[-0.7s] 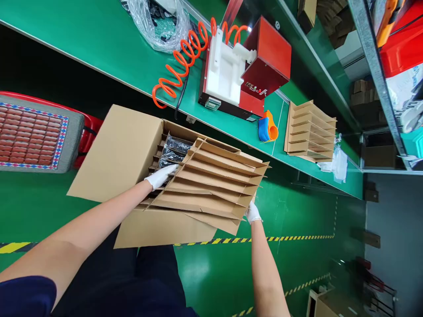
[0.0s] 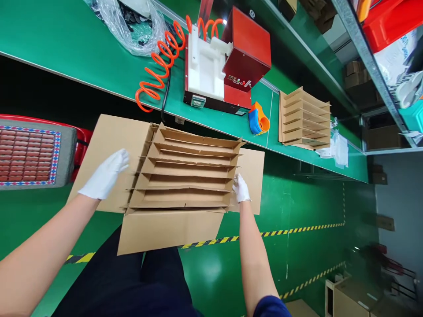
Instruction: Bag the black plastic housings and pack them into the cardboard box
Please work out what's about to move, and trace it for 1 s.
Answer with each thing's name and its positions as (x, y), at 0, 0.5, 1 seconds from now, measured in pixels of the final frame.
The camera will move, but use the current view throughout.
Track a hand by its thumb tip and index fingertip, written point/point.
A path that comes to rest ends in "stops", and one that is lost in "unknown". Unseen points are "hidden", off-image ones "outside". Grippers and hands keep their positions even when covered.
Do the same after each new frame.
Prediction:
left hand: (124, 154)/(125, 150) (152, 171)/(141, 158) (159, 182)/(156, 168)
right hand: (237, 177)/(233, 173) (245, 164)/(245, 159) (221, 175)/(227, 168)

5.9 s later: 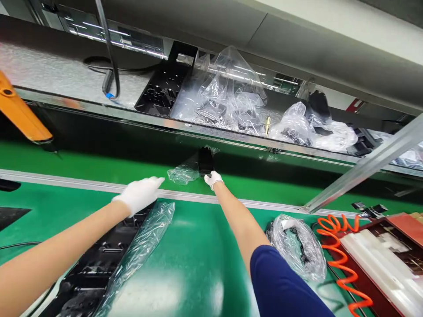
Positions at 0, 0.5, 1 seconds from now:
long clear plastic bag: (185, 172) (208, 212) (248, 281)

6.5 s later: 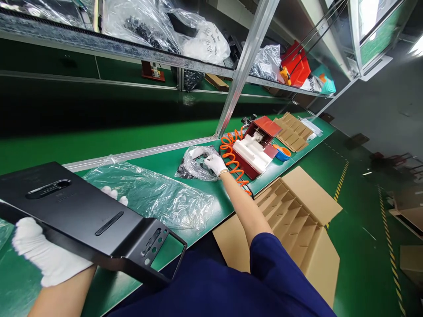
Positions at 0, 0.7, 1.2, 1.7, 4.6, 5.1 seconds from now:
long black plastic housing: (89, 220) (127, 217) (145, 213) (142, 213) hidden (270, 158)
small black plastic insert: hidden (174, 165) (110, 170) (104, 171) hidden hidden
left hand: (28, 206)/(69, 187) (62, 203)/(117, 178) (101, 191)/(119, 179) (101, 193)/(118, 183) (185, 219)/(187, 207) (185, 216)/(186, 205)
right hand: (205, 162)/(205, 166) (170, 163)/(175, 167) (113, 163)/(121, 170) (89, 169)/(102, 165) unknown

